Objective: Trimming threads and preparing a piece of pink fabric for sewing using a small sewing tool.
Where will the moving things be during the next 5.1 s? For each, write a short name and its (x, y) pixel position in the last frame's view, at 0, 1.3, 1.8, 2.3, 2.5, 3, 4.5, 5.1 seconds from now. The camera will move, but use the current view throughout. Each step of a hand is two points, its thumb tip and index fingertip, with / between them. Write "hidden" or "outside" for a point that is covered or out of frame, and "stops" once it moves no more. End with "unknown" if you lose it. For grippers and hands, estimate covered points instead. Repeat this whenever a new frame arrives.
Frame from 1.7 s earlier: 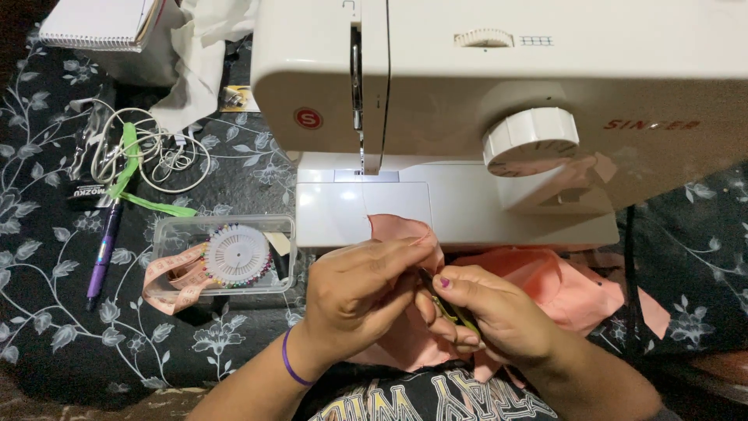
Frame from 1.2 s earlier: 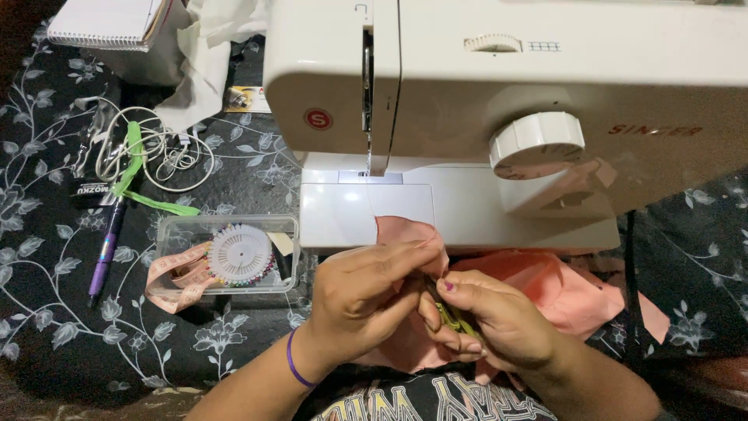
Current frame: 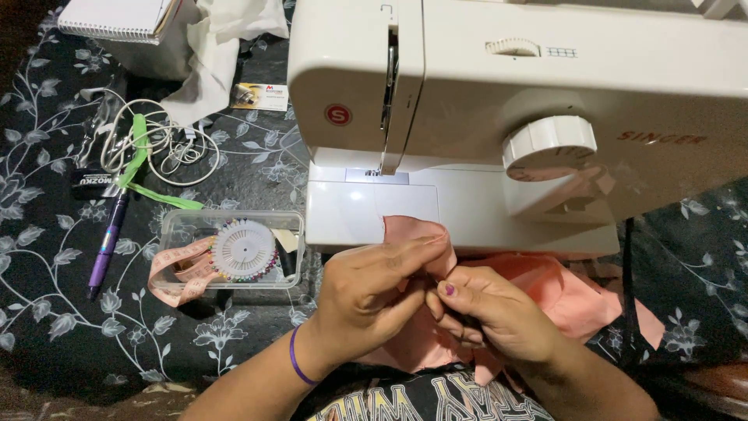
pink fabric piece: (421, 292) (421, 298) (421, 299) (422, 303) (422, 304) (423, 306) (423, 312) (415, 308)

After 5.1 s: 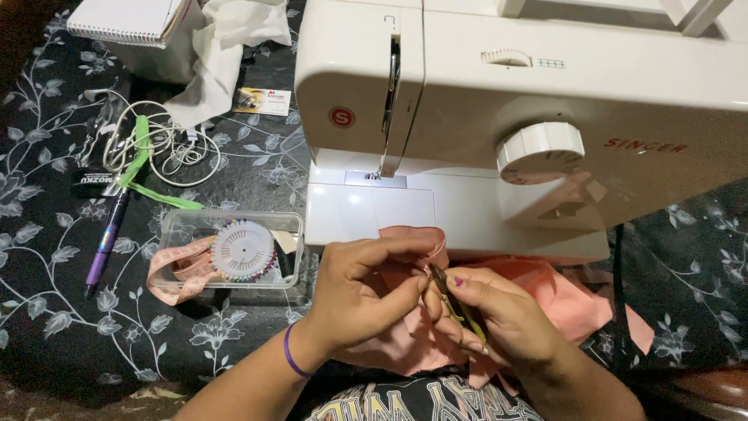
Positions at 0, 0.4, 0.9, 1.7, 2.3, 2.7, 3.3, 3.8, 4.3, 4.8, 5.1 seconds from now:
left hand: (414, 277)/(434, 246) (415, 257)/(423, 258) (421, 262)/(437, 246) (419, 264)/(426, 245) (424, 271)/(429, 249) (428, 274)/(436, 250) (425, 274)/(412, 266) (427, 280)/(405, 283) (429, 278)/(397, 288) (428, 279)/(394, 291) (433, 279)/(400, 303)
right hand: (448, 281)/(428, 313) (443, 288)/(426, 316) (444, 287)/(427, 319) (442, 289)/(426, 320) (446, 289)/(430, 320) (451, 284)/(437, 318) (448, 288)/(433, 321) (450, 286)/(439, 321) stops

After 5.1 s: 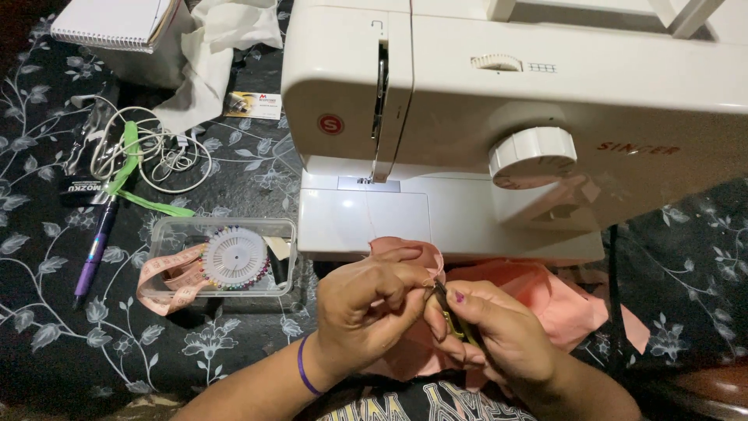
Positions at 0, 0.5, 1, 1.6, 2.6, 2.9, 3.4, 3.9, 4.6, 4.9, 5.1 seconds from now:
pink fabric piece: (416, 323) (420, 323) (415, 324) (416, 330) (420, 335) (420, 341) (418, 340) (417, 342) stops
left hand: (427, 287)/(393, 312) (428, 287)/(397, 311) (425, 287)/(429, 277) (426, 304)/(429, 289) (442, 351)/(413, 320) (439, 350)/(425, 325) (444, 368)/(415, 323) (434, 352)/(411, 321) (421, 334)/(417, 325) stops
right hand: (448, 290)/(435, 331) (455, 294)/(439, 332) (451, 296)/(435, 336) (449, 295)/(436, 334) (453, 300)/(443, 342) (451, 297)/(444, 344) (448, 305)/(439, 345) (446, 306)/(439, 348) (446, 307)/(443, 353) (444, 308)/(444, 351) (451, 310)/(442, 354)

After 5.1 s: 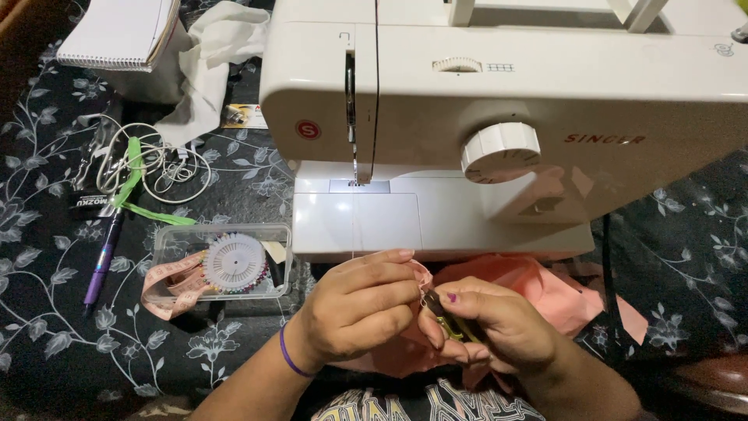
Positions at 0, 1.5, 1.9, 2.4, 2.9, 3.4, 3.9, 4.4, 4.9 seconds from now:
pink fabric piece: (409, 334) (398, 318) (393, 304) (400, 312) (414, 306) (397, 308) (391, 300) (389, 299) (400, 309)
yellow-green thread snips: (448, 318) (454, 268) (462, 256) (460, 260) (469, 250) (453, 259) (473, 240) (464, 266) (467, 295)
left hand: (409, 317)/(404, 313) (410, 259)/(413, 248) (380, 247)/(385, 240) (411, 255)/(416, 253) (424, 280)/(417, 276) (412, 262)/(402, 249) (375, 231)/(377, 250) (380, 237)/(375, 253) (399, 256)/(396, 272)
right hand: (443, 298)/(437, 343) (416, 265)/(420, 265) (423, 257)/(428, 264) (420, 264)/(425, 269) (423, 249)/(426, 255) (425, 301)/(420, 247) (432, 251)/(433, 255) (410, 290)/(425, 246) (428, 269)/(432, 262)

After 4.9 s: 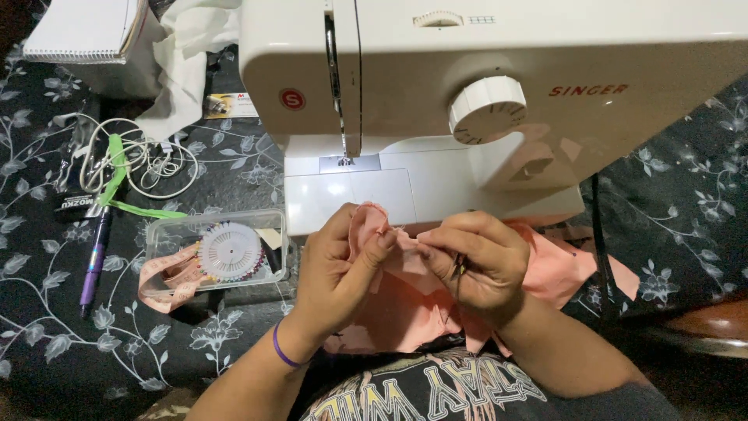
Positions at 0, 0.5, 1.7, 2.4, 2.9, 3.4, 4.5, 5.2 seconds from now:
pink fabric piece: (393, 285) (398, 294) (366, 292) (378, 292) (353, 312) (361, 311) (383, 312) (339, 332)
yellow-green thread snips: (458, 265) (453, 266) (509, 255) (574, 270) (425, 285) hidden (468, 273) (450, 261)
left hand: (388, 232)/(386, 249) (388, 235)/(387, 248) (289, 216)/(286, 226) (348, 312)/(348, 314) (324, 375)/(335, 367) (329, 401)/(326, 388) (358, 283)/(381, 257) (367, 244)/(378, 235)
right hand: (419, 243)/(422, 236) (414, 244)/(418, 242) (462, 250)/(466, 246) (533, 260)/(528, 255) (429, 294)/(408, 274) unknown

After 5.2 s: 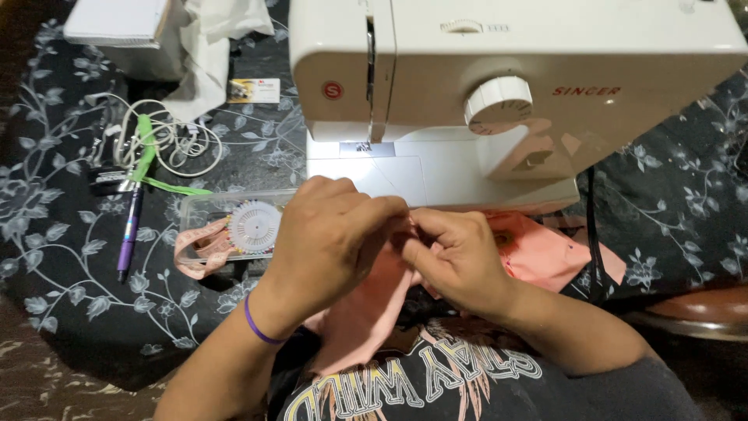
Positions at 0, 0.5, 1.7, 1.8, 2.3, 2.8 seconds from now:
pink fabric piece: (368, 292) (373, 257) (353, 230) (349, 221) (354, 214) (345, 220)
left hand: (396, 218)/(405, 210) (377, 195)/(380, 191) (347, 191)/(346, 190) (339, 179)/(336, 176) (350, 203)/(356, 159) (315, 139)/(294, 85)
right hand: (394, 246)/(394, 244) (413, 239)/(407, 189) (404, 188)/(400, 198) (396, 175)/(398, 186) (395, 158)/(419, 178) (404, 173)/(404, 174)

